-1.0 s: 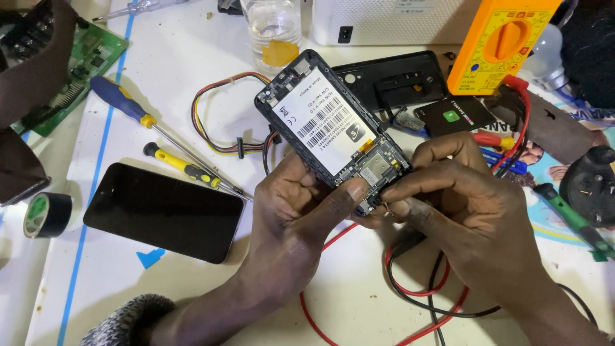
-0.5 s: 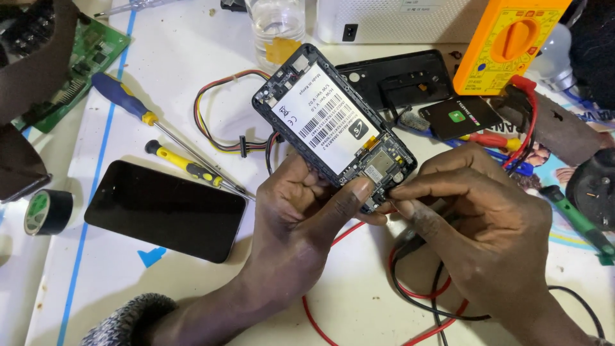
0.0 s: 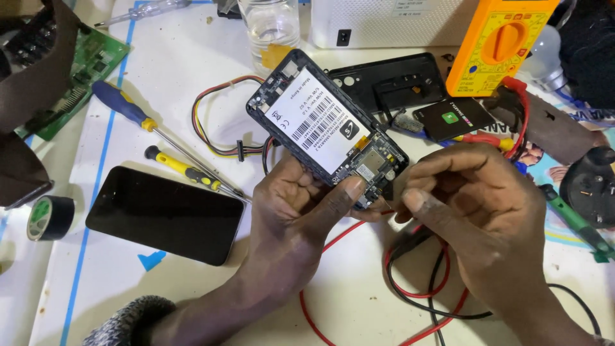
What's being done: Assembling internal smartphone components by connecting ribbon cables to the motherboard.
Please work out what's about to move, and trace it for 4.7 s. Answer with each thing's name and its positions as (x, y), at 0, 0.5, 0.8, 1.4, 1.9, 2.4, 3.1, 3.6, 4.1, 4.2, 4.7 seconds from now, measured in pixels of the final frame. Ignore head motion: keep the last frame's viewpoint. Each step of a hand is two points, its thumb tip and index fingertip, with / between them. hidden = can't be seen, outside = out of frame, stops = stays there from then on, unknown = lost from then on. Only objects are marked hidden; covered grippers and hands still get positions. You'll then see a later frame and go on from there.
opened smartphone with white label and exposed motherboard: (328, 129) (329, 130) (328, 129) (324, 127) (325, 131) (334, 131) (343, 143) (345, 144) (350, 136) stops
left hand: (358, 184)/(357, 151) (360, 185)/(360, 149) (360, 186)/(357, 153) (357, 184)/(357, 151) (359, 183)/(356, 157) (369, 191)/(370, 156) (364, 194)/(371, 164) (350, 185)/(366, 156) (348, 184)/(358, 141) (350, 184)/(358, 144) (349, 186)/(355, 153)
right hand: (409, 196)/(419, 176) (392, 195)/(410, 177) (383, 203)/(410, 177) (394, 201)/(396, 182) (383, 209)/(379, 192) (418, 186)/(424, 158) (417, 194)/(424, 172) (414, 207)/(426, 198) (411, 213)/(426, 205) (412, 210)/(428, 205) (409, 208)/(424, 201)

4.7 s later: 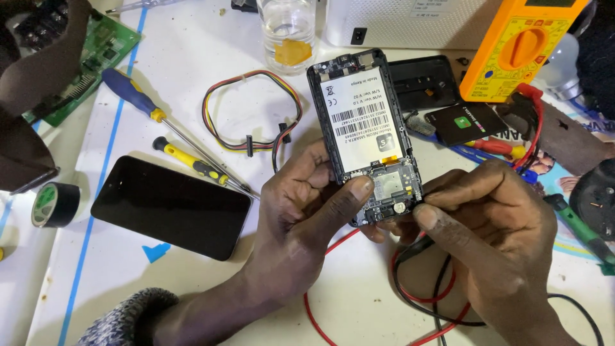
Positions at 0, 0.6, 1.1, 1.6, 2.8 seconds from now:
opened smartphone with white label and exposed motherboard: (364, 136) (362, 132) (351, 114) (348, 118) (345, 125)
left hand: (366, 187)/(371, 154) (363, 184)/(370, 147) (357, 174)/(354, 127) (364, 186)/(348, 152) (361, 177)/(349, 145)
right hand: (422, 212)/(437, 205) (421, 207)/(438, 198) (401, 214)/(394, 204) (398, 210)/(398, 215) (396, 210)/(398, 205)

